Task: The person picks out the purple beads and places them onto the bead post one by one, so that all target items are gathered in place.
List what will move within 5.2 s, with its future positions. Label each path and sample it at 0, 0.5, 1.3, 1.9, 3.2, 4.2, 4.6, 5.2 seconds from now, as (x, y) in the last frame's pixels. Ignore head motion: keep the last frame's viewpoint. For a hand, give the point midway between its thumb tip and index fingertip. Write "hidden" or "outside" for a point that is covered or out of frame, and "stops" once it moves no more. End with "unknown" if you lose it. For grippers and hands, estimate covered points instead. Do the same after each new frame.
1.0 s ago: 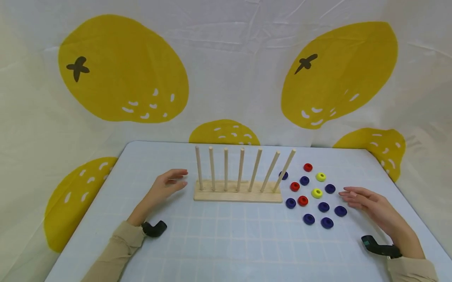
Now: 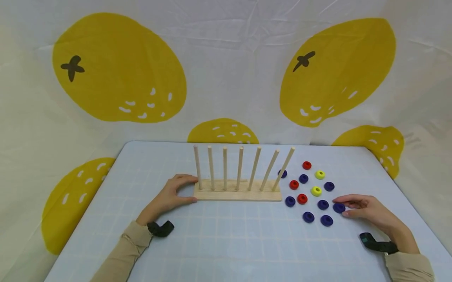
purple bead: (339, 208) (339, 205) (346, 199) (351, 190) (343, 162) (322, 141) (307, 136) (286, 128)
right hand: (341, 207) (341, 205) (348, 198) (354, 189) (346, 162) (327, 141) (311, 136) (289, 129)

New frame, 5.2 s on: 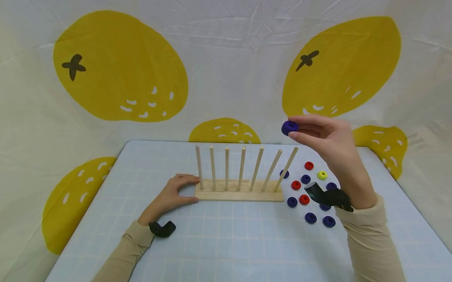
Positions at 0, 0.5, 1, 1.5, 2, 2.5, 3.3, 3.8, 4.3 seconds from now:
purple bead: (290, 128) (272, 122) (249, 117) (222, 118) (203, 126) (195, 137) (198, 146) (199, 159) (202, 187)
right hand: (292, 129) (274, 122) (248, 116) (220, 117) (200, 125) (193, 137) (194, 147) stops

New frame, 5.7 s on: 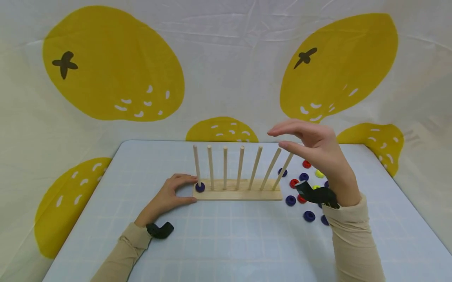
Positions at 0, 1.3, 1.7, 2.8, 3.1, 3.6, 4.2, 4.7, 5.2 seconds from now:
purple bead: (327, 184) (327, 184) (327, 184) (330, 184) (329, 185) (330, 185) (331, 183) (331, 182) (334, 178)
right hand: (278, 141) (345, 161) (337, 173) (329, 184) (329, 183) (329, 184) (329, 183) (330, 182) (332, 177)

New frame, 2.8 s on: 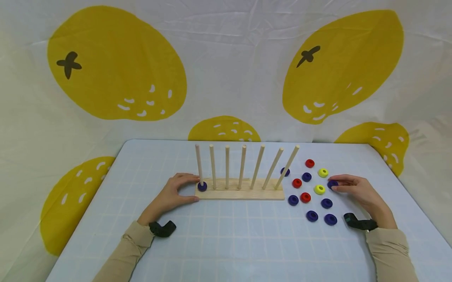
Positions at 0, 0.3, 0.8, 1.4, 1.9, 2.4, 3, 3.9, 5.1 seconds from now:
purple bead: (333, 184) (332, 184) (332, 184) (334, 183) (334, 181) (336, 178) (335, 172) (331, 162) (311, 136)
right hand: (332, 183) (332, 183) (332, 184) (333, 183) (334, 182) (335, 177) (336, 171) (332, 159) (310, 133)

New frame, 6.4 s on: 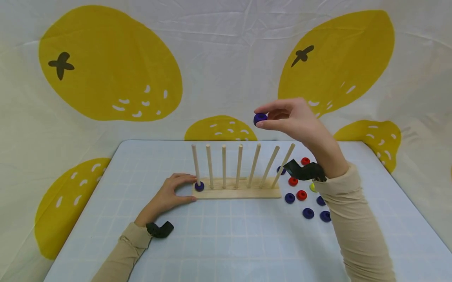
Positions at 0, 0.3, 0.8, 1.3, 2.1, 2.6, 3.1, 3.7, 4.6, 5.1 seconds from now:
purple bead: (261, 119) (245, 118) (220, 121) (201, 126) (193, 142) (194, 147) (193, 149) (199, 183) stops
right hand: (257, 119) (240, 118) (214, 120) (198, 125) (190, 143) (190, 148) (190, 150) (190, 150) (204, 136) (231, 127)

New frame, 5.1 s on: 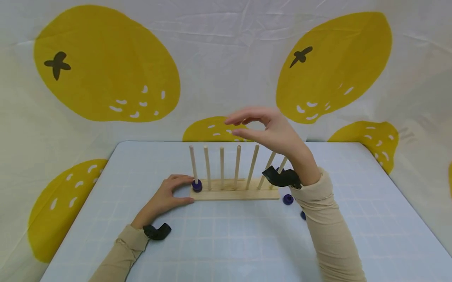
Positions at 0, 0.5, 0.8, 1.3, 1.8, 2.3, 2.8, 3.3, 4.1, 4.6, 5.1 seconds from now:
right hand: (230, 128) (271, 123) (300, 124) (320, 142) (312, 156) (303, 171) (300, 178) (301, 180) (301, 176) (302, 173) (303, 170)

